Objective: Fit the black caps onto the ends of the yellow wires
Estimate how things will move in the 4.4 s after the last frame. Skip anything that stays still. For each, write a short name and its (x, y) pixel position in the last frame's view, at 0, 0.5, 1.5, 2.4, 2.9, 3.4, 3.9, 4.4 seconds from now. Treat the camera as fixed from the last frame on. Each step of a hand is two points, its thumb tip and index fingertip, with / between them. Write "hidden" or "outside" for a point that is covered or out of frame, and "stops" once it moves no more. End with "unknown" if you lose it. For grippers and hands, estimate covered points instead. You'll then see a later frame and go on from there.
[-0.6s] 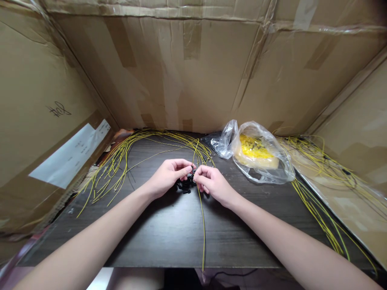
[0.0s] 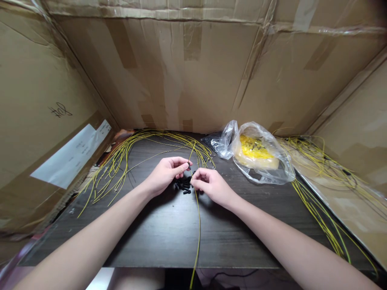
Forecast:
yellow wire: (196, 192) (198, 190) (194, 176) (190, 174) (188, 173) (192, 174) (188, 170) (188, 169)
small black cap: (189, 165) (193, 168) (189, 166) (186, 161) (180, 155) (188, 165) (183, 159) (182, 158)
left hand: (191, 167)/(192, 166) (194, 171)/(195, 170) (191, 166)/(192, 165) (189, 162)/(189, 160) (182, 157)/(183, 155) (191, 166)/(191, 165) (185, 159)/(186, 157) (184, 159)/(185, 157)

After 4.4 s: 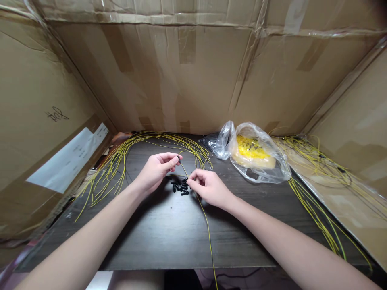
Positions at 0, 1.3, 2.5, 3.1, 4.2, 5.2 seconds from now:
small black cap: (179, 160) (175, 154) (183, 166) (183, 162) (186, 167) (182, 162)
left hand: (181, 160)/(182, 158) (176, 154)/(176, 151) (185, 167)/(187, 165) (184, 164)/(185, 161) (188, 168)/(189, 166) (185, 164)/(185, 162)
right hand: (189, 183)/(190, 187) (188, 183)/(190, 188) (187, 179)/(188, 184) (191, 185)/(194, 189) (190, 182)/(193, 186) (191, 196)/(194, 198)

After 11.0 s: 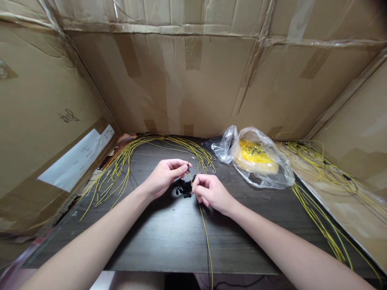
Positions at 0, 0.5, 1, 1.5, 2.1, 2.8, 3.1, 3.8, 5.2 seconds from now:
yellow wire: (190, 177) (190, 177) (190, 177) (190, 177) (189, 177) (190, 182) (188, 183) (190, 184) (191, 186)
small black cap: (188, 167) (187, 165) (187, 165) (186, 165) (186, 165) (192, 172) (193, 173) (193, 173) (195, 177)
left hand: (189, 169)/(191, 168) (189, 168)/(190, 167) (189, 167)/(189, 165) (188, 167)/(189, 165) (188, 167)/(189, 165) (193, 174)/(196, 171) (195, 175)/(199, 172) (195, 176)/(195, 174) (195, 178)/(196, 178)
right hand: (195, 191)/(195, 192) (196, 194)/(198, 196) (196, 198)/(199, 199) (196, 199)/(201, 200) (195, 201)/(201, 202) (197, 175)/(197, 180) (196, 175)/(198, 179) (195, 176)/(196, 180) (198, 181)/(200, 183)

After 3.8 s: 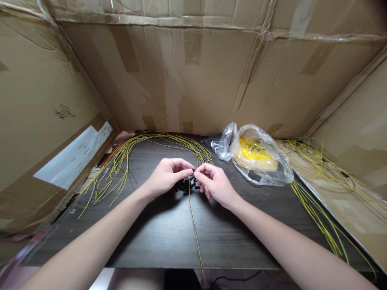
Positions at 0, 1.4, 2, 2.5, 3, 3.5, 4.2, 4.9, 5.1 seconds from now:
right hand: (194, 174)/(196, 178) (198, 178)/(199, 181) (198, 180)/(200, 182) (198, 178)/(198, 180) (196, 178)/(196, 179) (198, 169)/(198, 177) (237, 141)/(236, 144) (252, 158)/(249, 156) (252, 157)/(249, 156)

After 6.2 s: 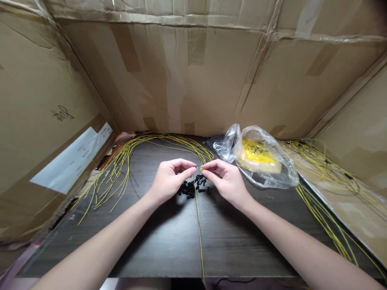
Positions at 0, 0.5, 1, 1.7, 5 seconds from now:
small black cap: (197, 169) (198, 172) (200, 174) (200, 177) hidden
left hand: (198, 170)/(197, 168) (199, 173)/(198, 170) (200, 175)/(200, 173) (200, 178)/(201, 179) (203, 171)/(203, 167)
right hand: (204, 173)/(202, 170) (203, 175)/(203, 173) (204, 177)/(202, 176) (203, 179)/(204, 182) (267, 135)/(267, 138)

